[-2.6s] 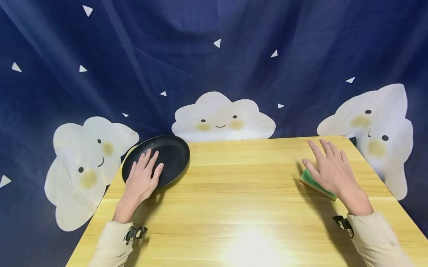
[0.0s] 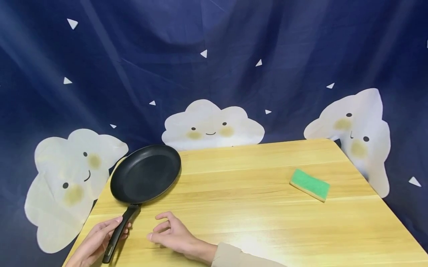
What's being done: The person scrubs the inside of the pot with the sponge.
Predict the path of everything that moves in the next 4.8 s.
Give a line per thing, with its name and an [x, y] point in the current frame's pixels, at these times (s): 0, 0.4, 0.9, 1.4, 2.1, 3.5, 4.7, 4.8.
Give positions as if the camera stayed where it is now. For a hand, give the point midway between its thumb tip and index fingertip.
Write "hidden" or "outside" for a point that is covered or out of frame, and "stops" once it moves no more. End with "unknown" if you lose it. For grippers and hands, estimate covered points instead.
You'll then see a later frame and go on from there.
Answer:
black frying pan: [145, 177] [145, 177] [145, 177] [144, 176] [144, 175] [173, 176] [216, 169] [218, 169]
left hand: [124, 221] [122, 222] [122, 222] [122, 223] [129, 222] [173, 220] [224, 212] [227, 212]
right hand: [150, 228] [128, 246] [111, 253] [108, 249] [116, 249] [166, 248] [221, 237] [224, 236]

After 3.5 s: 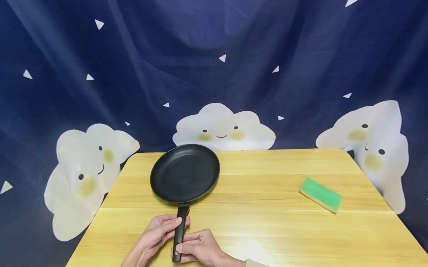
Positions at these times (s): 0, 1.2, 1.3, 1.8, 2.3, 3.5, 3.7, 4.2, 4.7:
black frying pan: [185, 177] [227, 173] [229, 173] [238, 172] stops
left hand: [182, 220] [233, 216] [236, 216] [247, 216] [250, 216] stops
right hand: [174, 247] [230, 240] [233, 240] [245, 241] [249, 241] [296, 192] [302, 186] [312, 190] [312, 190]

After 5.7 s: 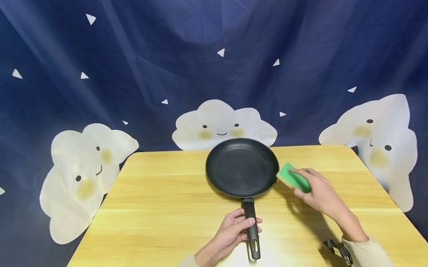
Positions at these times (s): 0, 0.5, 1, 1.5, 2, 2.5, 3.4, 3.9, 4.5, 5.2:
green and yellow sponge: [295, 179] [265, 172] [263, 177] [262, 178] [259, 184] [252, 186] [236, 186] [232, 184] [223, 178] [223, 167]
right hand: [292, 179] [263, 174] [260, 180] [259, 180] [257, 185] [249, 189] [230, 188] [225, 186] [215, 176] [216, 164]

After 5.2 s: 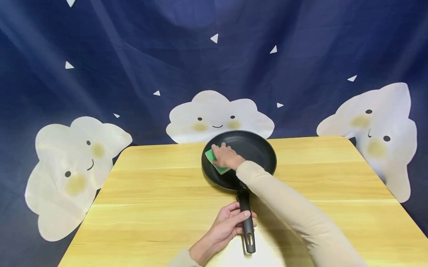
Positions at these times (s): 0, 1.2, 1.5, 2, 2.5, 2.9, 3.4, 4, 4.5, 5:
green and yellow sponge: [219, 161] [233, 144] [238, 142] [245, 143] [252, 147] [254, 149] [258, 154] [259, 161] [256, 173] [248, 181]
right hand: [211, 158] [229, 144] [234, 143] [239, 140] [247, 145] [251, 149] [255, 155] [257, 164] [254, 175] [247, 183]

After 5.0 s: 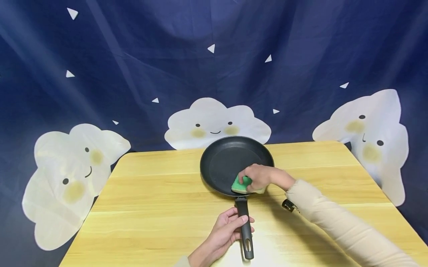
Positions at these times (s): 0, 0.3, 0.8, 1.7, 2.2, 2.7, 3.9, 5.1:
green and yellow sponge: [246, 185] [240, 188] [231, 187] [220, 180] [219, 168] [234, 155] [246, 160] [242, 179]
right hand: [244, 188] [238, 191] [226, 190] [212, 180] [213, 167] [229, 155] [246, 162] [240, 183]

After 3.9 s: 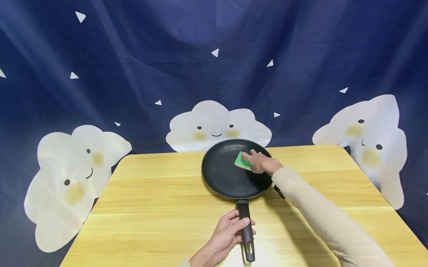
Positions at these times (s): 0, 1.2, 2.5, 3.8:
green and yellow sponge: [247, 162] [243, 181] [250, 168] [295, 169]
right hand: [247, 164] [241, 185] [248, 169] [293, 168]

